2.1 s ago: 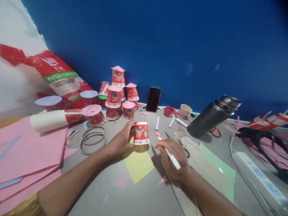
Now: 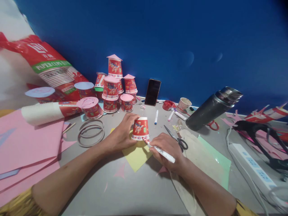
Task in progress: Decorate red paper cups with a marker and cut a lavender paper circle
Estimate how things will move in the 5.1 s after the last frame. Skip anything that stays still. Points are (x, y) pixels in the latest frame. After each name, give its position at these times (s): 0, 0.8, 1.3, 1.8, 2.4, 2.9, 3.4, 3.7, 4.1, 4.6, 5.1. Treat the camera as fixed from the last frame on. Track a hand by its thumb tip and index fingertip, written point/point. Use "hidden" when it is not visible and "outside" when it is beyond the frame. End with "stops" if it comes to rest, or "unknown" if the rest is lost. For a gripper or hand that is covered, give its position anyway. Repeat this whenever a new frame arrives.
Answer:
white marker with red patterned tip: (161, 152) (163, 152) (162, 152) (162, 152) (163, 152) (163, 151) (162, 151) (162, 153) (163, 152) (163, 150) (163, 144)
left hand: (136, 137)/(142, 118) (138, 137)/(142, 118) (142, 139)/(143, 119) (137, 137)/(142, 119) (137, 137)/(142, 119) (138, 138)/(143, 119) stops
right hand: (151, 148)/(149, 147) (153, 148)/(151, 149) (152, 147)/(150, 149) (153, 147)/(151, 149) (153, 148)/(150, 149) (153, 146)/(152, 148) (153, 147)/(151, 149) (152, 148)/(150, 149) (153, 147)/(150, 150) (153, 146)/(152, 148) (155, 139)/(153, 137)

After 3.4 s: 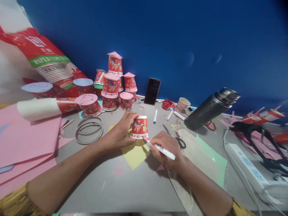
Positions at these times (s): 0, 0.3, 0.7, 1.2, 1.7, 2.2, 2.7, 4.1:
white marker with red patterned tip: (161, 149) (161, 151) (162, 150) (162, 148) (162, 142) (158, 147) (164, 149) (163, 149)
left hand: (137, 136)/(142, 118) (137, 136)/(142, 117) (137, 137)/(142, 117) (137, 136)/(142, 118) (138, 136)/(140, 114) (140, 142)/(144, 118) (136, 138)/(142, 117) (140, 138)/(143, 118)
right hand: (152, 145)/(150, 147) (151, 146)/(149, 147) (152, 145)/(149, 147) (152, 144)/(150, 146) (154, 137)/(152, 135) (152, 141)/(149, 142) (152, 145)/(150, 144) (153, 144)/(151, 147)

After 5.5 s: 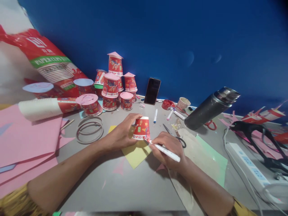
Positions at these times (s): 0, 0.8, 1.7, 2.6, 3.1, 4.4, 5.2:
white marker with red patterned tip: (164, 150) (164, 148) (164, 148) (165, 142) (171, 141) (165, 144) (168, 145)
right hand: (152, 145)/(151, 148) (153, 143)/(153, 147) (153, 143)/(152, 147) (157, 134)/(156, 135) (162, 135)/(157, 133) (157, 136)/(154, 135) (155, 141)/(155, 143)

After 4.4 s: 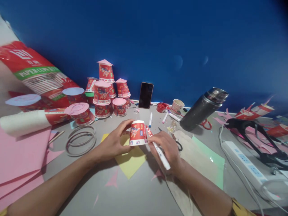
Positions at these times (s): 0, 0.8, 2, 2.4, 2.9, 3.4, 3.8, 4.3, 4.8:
right hand: (151, 142)/(147, 142) (148, 148)/(148, 151) (148, 146)/(149, 150) (148, 147)/(148, 150) (149, 145)/(149, 151) (149, 148)/(148, 152) (150, 146)/(150, 151) (148, 147)/(149, 152) (150, 145)/(152, 151)

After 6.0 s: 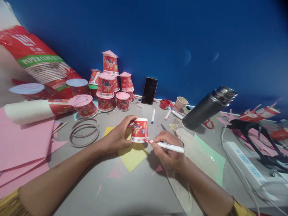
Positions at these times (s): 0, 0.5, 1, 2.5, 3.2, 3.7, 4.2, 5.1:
red paper cup: (140, 130) (140, 130) (140, 130) (134, 128) stops
white marker with red patterned tip: (166, 146) (164, 147) (166, 145) (159, 147) stops
right hand: (154, 142)/(154, 147) (152, 143)/(152, 148) (154, 141)/(155, 146) (150, 145)/(147, 147) (148, 141)/(147, 144) stops

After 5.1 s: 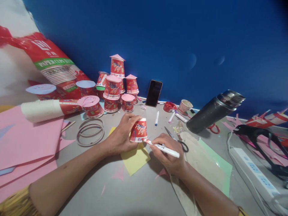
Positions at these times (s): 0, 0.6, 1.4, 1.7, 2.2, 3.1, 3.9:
right hand: (153, 145)/(151, 147) (153, 144)/(153, 148) (155, 143)/(154, 147) (151, 149)/(150, 152) (148, 148)/(146, 150) stops

